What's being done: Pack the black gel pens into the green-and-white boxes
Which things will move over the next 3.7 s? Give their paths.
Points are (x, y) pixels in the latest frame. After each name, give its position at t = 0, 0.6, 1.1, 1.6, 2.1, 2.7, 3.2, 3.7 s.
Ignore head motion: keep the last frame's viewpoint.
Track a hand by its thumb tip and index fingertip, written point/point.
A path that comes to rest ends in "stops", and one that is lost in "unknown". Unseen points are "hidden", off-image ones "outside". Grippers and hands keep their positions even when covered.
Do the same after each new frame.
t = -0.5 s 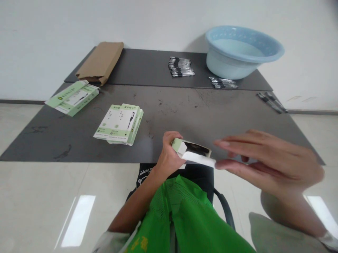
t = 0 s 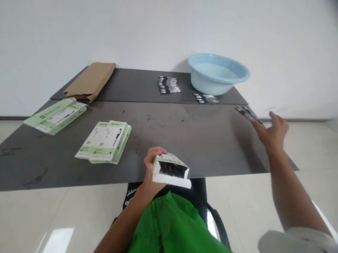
green-and-white pen box: (171, 170) (164, 166) (164, 166) (170, 166) (173, 168) (175, 169) (171, 167) (162, 165)
black gel pen: (246, 115) (246, 109) (247, 110) (272, 109) (211, 179) (178, 170) hidden hidden
left hand: (181, 166)/(159, 155) (176, 159)/(161, 153) (176, 159)/(161, 152) (178, 163)/(161, 152) (175, 166)/(164, 156) (178, 168)/(165, 155) (179, 165)/(160, 154) (174, 157)/(161, 151)
right hand: (253, 119)/(264, 113) (244, 117)/(248, 114) (245, 117)/(248, 115) (247, 118)/(247, 120) (187, 178)/(190, 171) (184, 179)/(180, 170) (247, 125)/(253, 117) (243, 115)/(248, 111)

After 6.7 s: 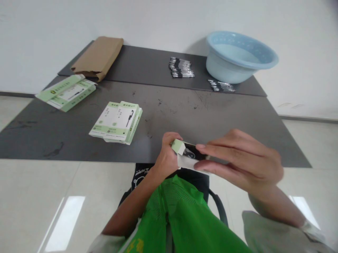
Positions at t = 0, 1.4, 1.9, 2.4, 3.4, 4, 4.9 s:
green-and-white pen box: (186, 154) (180, 152) (165, 167) (176, 219) outside outside outside
left hand: (190, 152)/(179, 140) (189, 152)/(170, 138) (188, 218)/(186, 172) unknown

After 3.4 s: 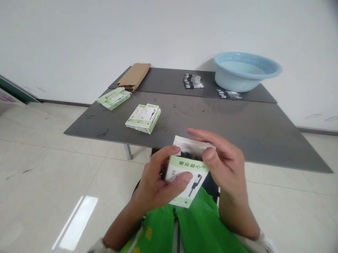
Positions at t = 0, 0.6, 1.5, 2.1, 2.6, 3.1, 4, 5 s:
green-and-white pen box: (187, 176) (187, 187) (186, 188) (190, 184) (190, 175) (188, 174) (185, 156) (196, 154)
left hand: (187, 178)/(176, 151) (190, 187)/(175, 152) (189, 186)/(178, 151) (193, 183)/(184, 151) (194, 182)/(180, 150) unknown
right hand: (202, 154)/(192, 134) (199, 165)/(191, 153) (198, 177)/(188, 158) (197, 169)/(190, 155) (201, 156)/(191, 151) (199, 152)/(187, 150) (189, 153)/(184, 139) (203, 149)/(196, 140)

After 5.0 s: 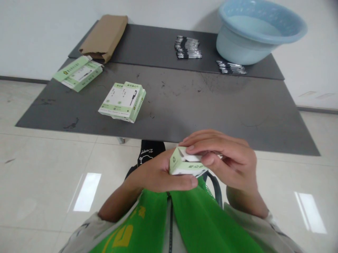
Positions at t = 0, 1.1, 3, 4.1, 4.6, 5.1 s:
green-and-white pen box: (187, 164) (176, 173) (166, 202) (174, 217) (175, 244) (168, 217)
left hand: (201, 184)/(192, 175) (189, 189)/(183, 184) (181, 229)/(174, 213) (190, 239)/(195, 227) unknown
right hand: (198, 164)/(186, 153) (180, 172)/(160, 166) (182, 244)/(164, 217) outside/(165, 249) outside/(186, 212) (174, 236)/(173, 215)

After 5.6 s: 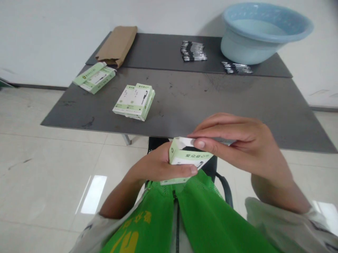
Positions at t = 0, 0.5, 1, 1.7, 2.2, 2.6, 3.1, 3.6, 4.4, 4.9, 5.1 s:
green-and-white pen box: (186, 160) (191, 160) (193, 168) (195, 167) (190, 162) (189, 161) (187, 170) (189, 172) (197, 162) (195, 149) (195, 148)
left hand: (202, 173)/(198, 161) (205, 183)/(199, 176) (208, 190)/(203, 184) (207, 189)/(215, 181) (205, 181)/(205, 172) (205, 174)/(203, 159) (204, 184)/(200, 173) (206, 195)/(200, 184) (209, 183)/(214, 157) (211, 169)/(204, 157) (208, 164)/(201, 157)
right hand: (195, 148)/(188, 146) (208, 165)/(196, 154) (207, 187)/(183, 155) (207, 184)/(182, 173) (201, 178)/(193, 154) (190, 161)/(186, 137) (200, 160)/(194, 158) (205, 186)/(202, 180) (233, 214)/(209, 154) (204, 159)/(197, 151) (199, 155)/(195, 147)

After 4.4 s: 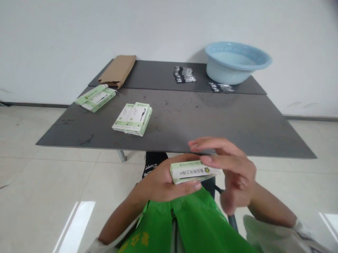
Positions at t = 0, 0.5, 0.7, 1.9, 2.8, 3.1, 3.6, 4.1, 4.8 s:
green-and-white pen box: (193, 172) (190, 160) (191, 160) (191, 173) (190, 176) stops
left hand: (205, 192)/(207, 167) (206, 179)/(199, 168) (203, 175)/(198, 169) (209, 190)/(205, 182) (206, 180)/(204, 167) (209, 182)/(205, 167) (207, 189)/(208, 177) (205, 185)/(202, 175) (206, 186)/(206, 177)
right hand: (223, 214)/(200, 163) (198, 169)/(192, 162) (194, 166)/(190, 159) (202, 187)/(192, 159) (198, 170)/(193, 140) (196, 164)/(192, 149) (196, 153)/(192, 151) (198, 171)/(195, 159) (202, 162)/(197, 158)

